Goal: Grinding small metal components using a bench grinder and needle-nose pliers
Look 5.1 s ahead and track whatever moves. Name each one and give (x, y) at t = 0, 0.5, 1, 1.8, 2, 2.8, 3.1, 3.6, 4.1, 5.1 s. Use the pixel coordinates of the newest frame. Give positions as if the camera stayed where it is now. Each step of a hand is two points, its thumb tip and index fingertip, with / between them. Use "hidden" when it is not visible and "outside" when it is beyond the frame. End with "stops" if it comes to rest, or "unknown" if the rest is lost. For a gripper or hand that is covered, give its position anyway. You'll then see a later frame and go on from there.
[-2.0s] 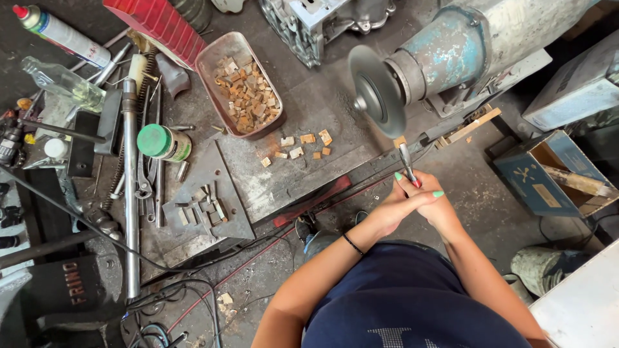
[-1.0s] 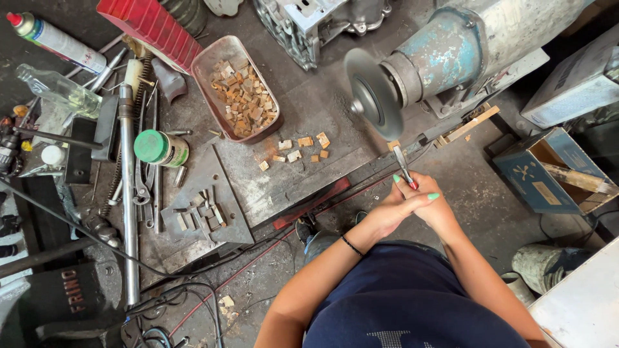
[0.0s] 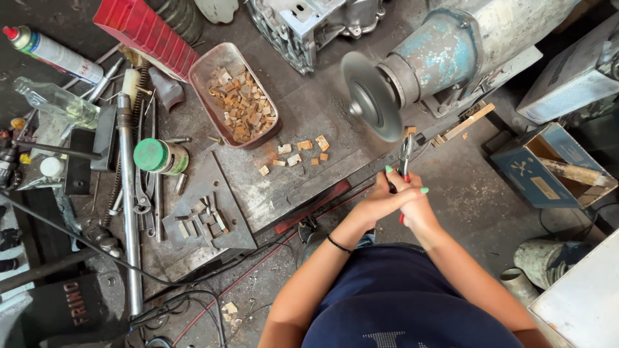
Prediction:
red-handled pliers: (403, 165) (380, 172) (376, 169) (410, 170) (426, 158) (430, 146) (446, 153) (431, 190) (431, 137) (428, 133)
small rusty metal piece: (410, 130) (397, 143) (397, 142) (380, 155) (385, 151) (389, 147) (401, 150) (398, 148) stops
left hand: (426, 191)/(395, 177) (392, 191)/(371, 175) (378, 187)/(363, 170) (405, 239)/(398, 203) (404, 246)/(403, 224) (412, 233)/(409, 217) (408, 233)/(407, 214) (419, 243)/(413, 207) (410, 245)/(404, 216) (409, 236)/(401, 212)
right hand: (387, 168)/(385, 180) (368, 167)/(364, 176) (363, 166)/(357, 175) (410, 188)/(418, 190) (434, 167)/(440, 169) (447, 153)/(441, 147) (461, 156)/(466, 149) (440, 173)/(446, 177) (443, 136)/(444, 124) (438, 130)/(442, 122)

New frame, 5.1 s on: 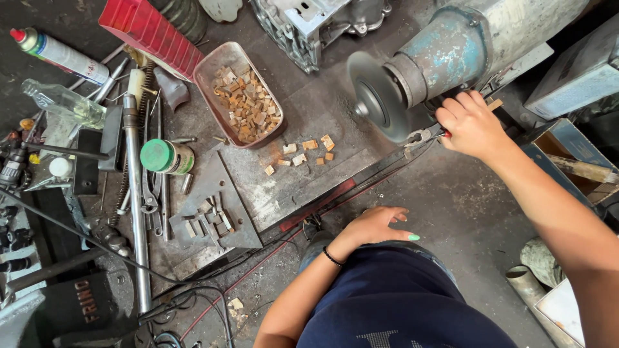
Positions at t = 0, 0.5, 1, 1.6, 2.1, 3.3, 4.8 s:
red-handled pliers: (433, 132) (435, 192) (395, 176) (389, 179) (384, 183) (394, 227) (390, 205)
small rusty metal piece: (402, 145) (454, 155) (406, 144) (406, 145) (395, 146) (369, 211) (371, 179)
left hand: (414, 237)/(406, 211) (406, 178)/(418, 181) (368, 175)/(375, 192) (365, 170)/(372, 186) (374, 175)/(378, 195) (368, 223)/(376, 208) (369, 183)/(369, 175)
right hand: (443, 129)/(447, 121) (417, 200)/(415, 217) (380, 176)/(379, 192) (373, 177)/(370, 192) (365, 182)/(365, 195) (401, 238)/(414, 250) (394, 220)/(395, 210)

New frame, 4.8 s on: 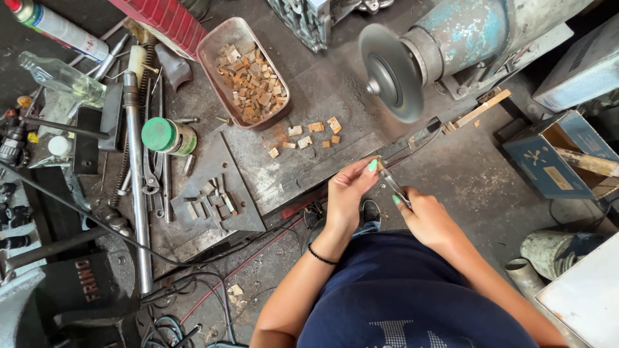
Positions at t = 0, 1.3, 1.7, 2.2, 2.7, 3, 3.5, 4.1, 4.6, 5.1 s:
red-handled pliers: (396, 189) (428, 163) (430, 151) (429, 149) (424, 151) (417, 153) (441, 189) (428, 156) (413, 182) (411, 189)
small rusty metal piece: (377, 161) (415, 136) (418, 125) (416, 124) (412, 127) (402, 129) (424, 173) (412, 135) (389, 169) (387, 173)
left hand: (375, 165)/(375, 157) (451, 171)/(434, 159) (457, 162)/(454, 155) (455, 159)/(453, 152) (454, 162)/(453, 156) (446, 160)/(445, 156) (438, 202)/(440, 149) (403, 203)/(394, 202) (384, 184)/(395, 152) (384, 177)/(388, 166)
right hand: (399, 203)/(400, 194) (426, 172)/(431, 179) (439, 156)/(432, 171) (436, 151)/(428, 167) (438, 155)/(430, 169) (424, 162)/(428, 167) (424, 178)/(434, 191) (427, 167)/(431, 168) (417, 188)/(427, 197) (410, 195)/(415, 204)

